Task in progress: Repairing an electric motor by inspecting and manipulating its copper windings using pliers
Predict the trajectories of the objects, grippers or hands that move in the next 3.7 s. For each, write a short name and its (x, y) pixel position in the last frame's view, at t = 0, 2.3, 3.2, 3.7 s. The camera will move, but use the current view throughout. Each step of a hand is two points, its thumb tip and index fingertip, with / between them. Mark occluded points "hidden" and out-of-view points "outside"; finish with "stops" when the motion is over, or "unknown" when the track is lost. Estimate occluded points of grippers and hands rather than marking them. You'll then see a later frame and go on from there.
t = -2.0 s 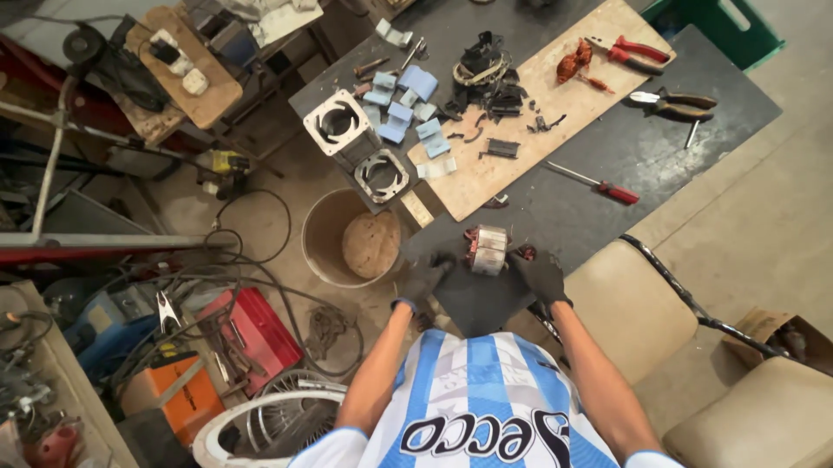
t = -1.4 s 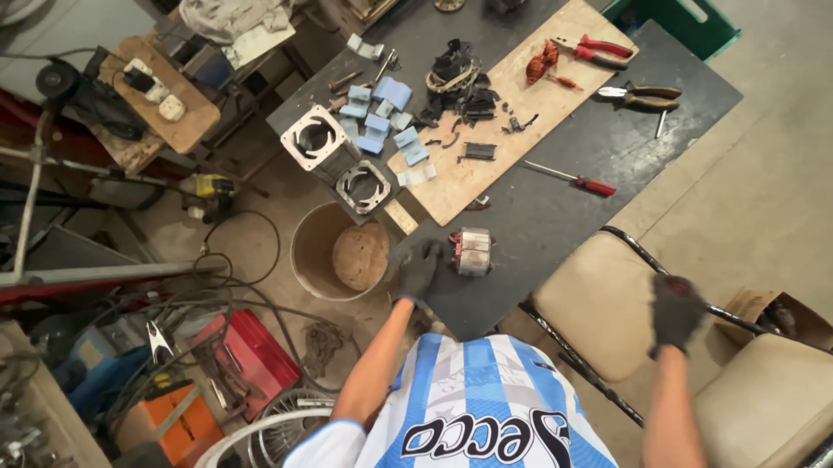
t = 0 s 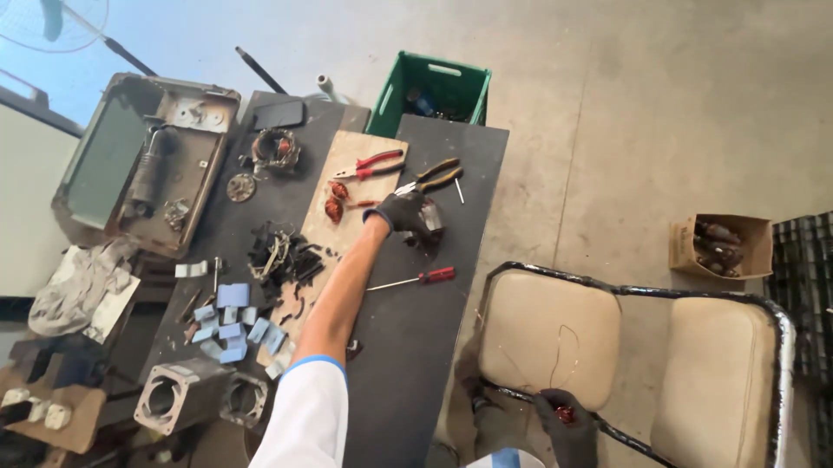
steel motor stator with dark red windings: (424, 222) (401, 240) stops
bundle of reddish copper wire: (565, 415) hidden outside outside
left hand: (432, 238)/(428, 214) (486, 449)/(485, 456) outside outside

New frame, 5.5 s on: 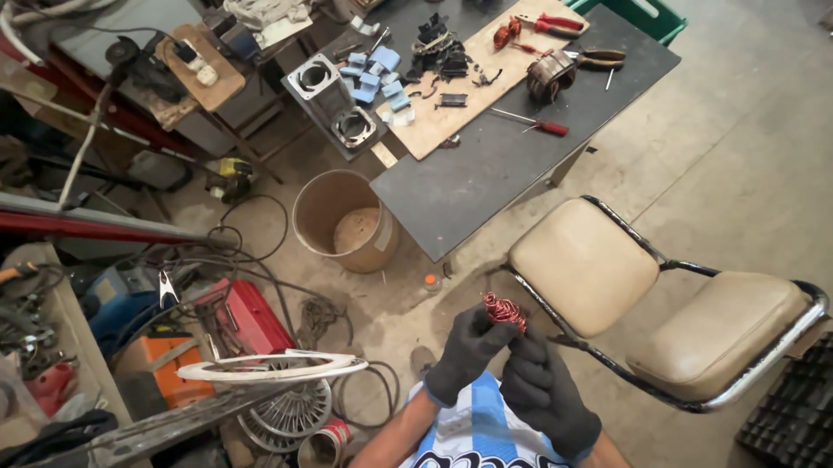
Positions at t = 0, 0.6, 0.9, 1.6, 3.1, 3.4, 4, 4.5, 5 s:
bundle of reddish copper wire: (505, 312) (529, 307) (539, 313) (533, 304) (504, 249) (517, 242) (567, 195) (611, 142) (618, 111)
left hand: (515, 324)/(516, 321) (514, 320)/(518, 299) (516, 333)/(519, 330) (510, 335)/(516, 347) (486, 250)/(493, 251) (508, 206)/(489, 203) (566, 146)/(562, 152) (600, 95)/(581, 84) (615, 123)/(601, 112)
right hand: (528, 321)/(542, 360) (535, 327)/(538, 304) (548, 328)/(534, 331) (542, 327)/(538, 316) (518, 257)/(497, 272) (535, 257)/(534, 242) (585, 192)/(577, 192) (625, 159)/(622, 143) (615, 140)/(624, 134)

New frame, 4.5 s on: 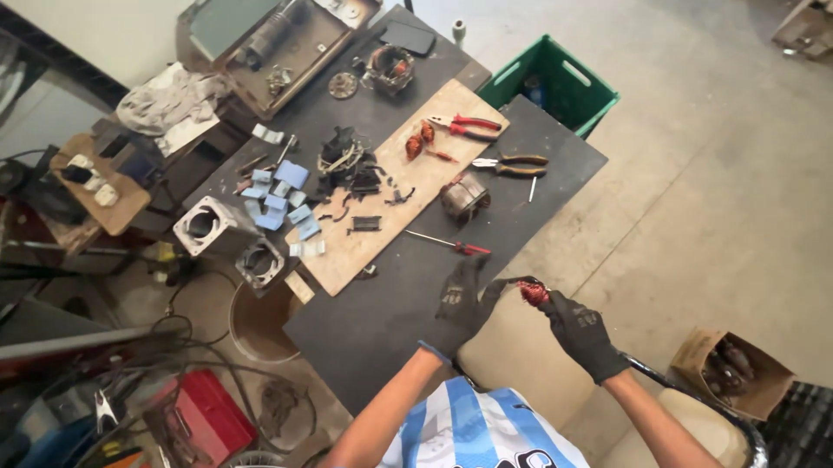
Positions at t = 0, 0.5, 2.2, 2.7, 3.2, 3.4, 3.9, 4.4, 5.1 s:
bundle of reddish copper wire: (534, 292) (521, 306) (502, 290) (444, 294) (403, 316) (394, 315) (409, 313) (411, 315) (403, 306)
yellow and black handled cutting pliers: (512, 165) (512, 165) (512, 165) (512, 165) (512, 165) (501, 166) (506, 152) (451, 317) (425, 312)
left hand: (503, 282)/(485, 258) (509, 349)/(498, 322) (470, 303)/(472, 298) (448, 294)/(447, 284) (411, 303)/(417, 293) (398, 299)/(408, 290) (407, 288)/(421, 295) (413, 293)/(424, 299) (417, 301)/(425, 309)
right hand: (548, 316)/(545, 294) (525, 325)/(535, 316) (509, 306)/(507, 294) (465, 322)/(456, 300) (508, 226)/(506, 211) (509, 178)/(513, 149) (509, 172)/(515, 163) (460, 320)/(459, 323) (430, 316)/(444, 326)

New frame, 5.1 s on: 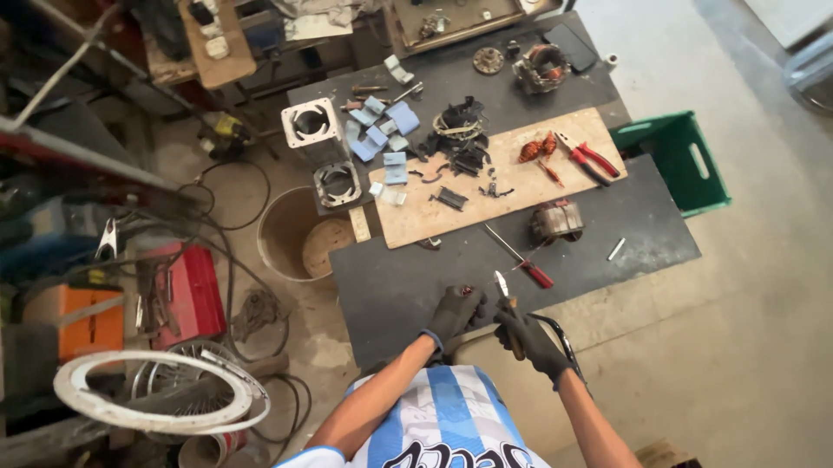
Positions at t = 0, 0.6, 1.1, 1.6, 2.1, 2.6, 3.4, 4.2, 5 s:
bundle of reddish copper wire: (466, 291) (392, 315) (376, 312) (384, 311) (385, 304) (437, 304) (440, 338) (421, 352) (444, 326)
yellow and black handled cutting pliers: (509, 309) (433, 287) stops
left hand: (482, 293)/(486, 304) (386, 284)/(404, 298) (363, 279)/(384, 289) (394, 278)/(389, 302) (389, 260)/(395, 299) (423, 296)/(431, 285) (415, 292)/(409, 302) (421, 289)/(412, 306) (406, 305)/(413, 301)
right hand: (497, 314)/(502, 328) (427, 298)/(447, 284) (382, 340)/(378, 306) (390, 331)/(384, 313) (434, 313)/(439, 291) (424, 303)/(440, 272) (453, 309)/(445, 327) (416, 326)/(426, 352) (452, 317)/(443, 305)

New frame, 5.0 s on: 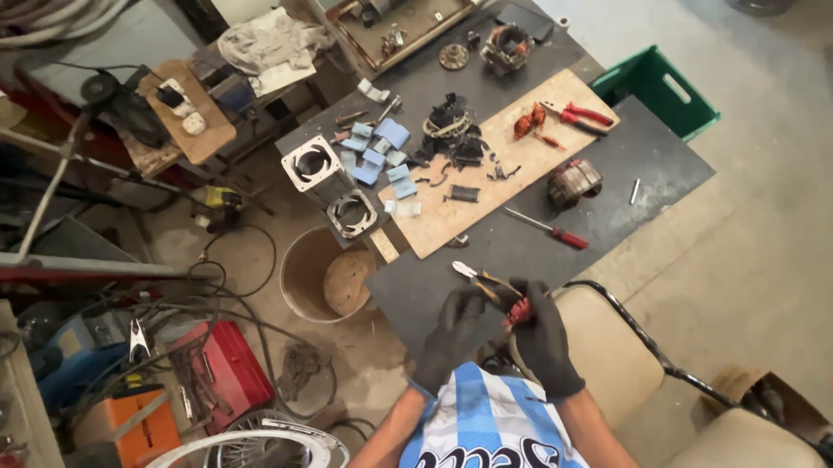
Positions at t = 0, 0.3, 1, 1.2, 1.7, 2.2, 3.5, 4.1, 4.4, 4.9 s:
bundle of reddish copper wire: (519, 311) (476, 324) (413, 345) (412, 339) (425, 309) (441, 246) (493, 146) hidden hidden hidden
small slim hank of copper wire: (549, 140) (549, 140) (549, 140) (549, 140) (549, 140) (549, 140) (549, 140) (550, 140) (555, 115) (552, 110)
left hand: (478, 301)/(481, 297) (489, 321)/(490, 302) (408, 343)/(415, 335) (414, 340)/(409, 328) (420, 309)/(426, 299) (442, 253)/(443, 246) (412, 227)/(416, 211) (393, 229)/(397, 232) (391, 227)/(393, 232) (388, 223)/(392, 228)
right hand: (524, 299)/(511, 291) (479, 299)/(471, 280) (428, 339)/(422, 333) (429, 332)/(422, 331) (439, 301)/(431, 298) (455, 262)/(448, 249) (507, 136)/(494, 152) (551, 142)/(557, 143) (555, 119)/(562, 124) (549, 109)/(554, 118)

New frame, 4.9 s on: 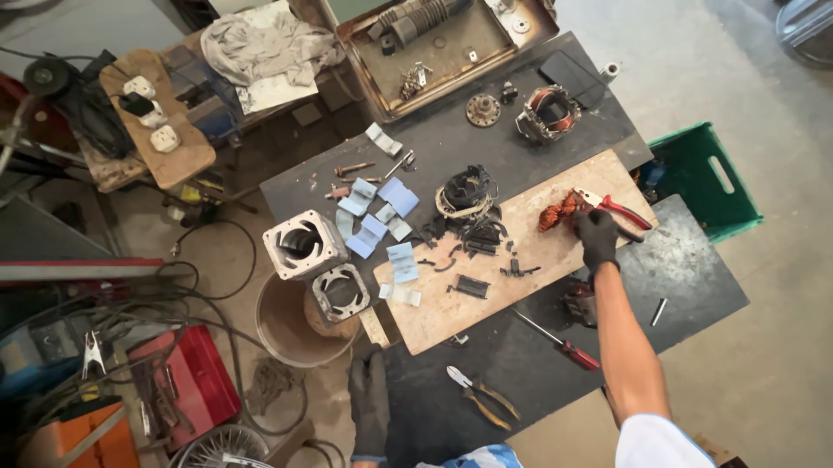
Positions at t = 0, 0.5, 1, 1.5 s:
bundle of reddish copper wire: hidden (580, 223) (557, 221) (559, 222)
left hand: (375, 352)/(380, 349) (375, 358)/(382, 351) (379, 360)/(382, 351) (358, 374)/(362, 365)
right hand: (580, 209)/(582, 215) (562, 222)/(583, 227) (554, 228)/(569, 225) (642, 270)/(645, 270)

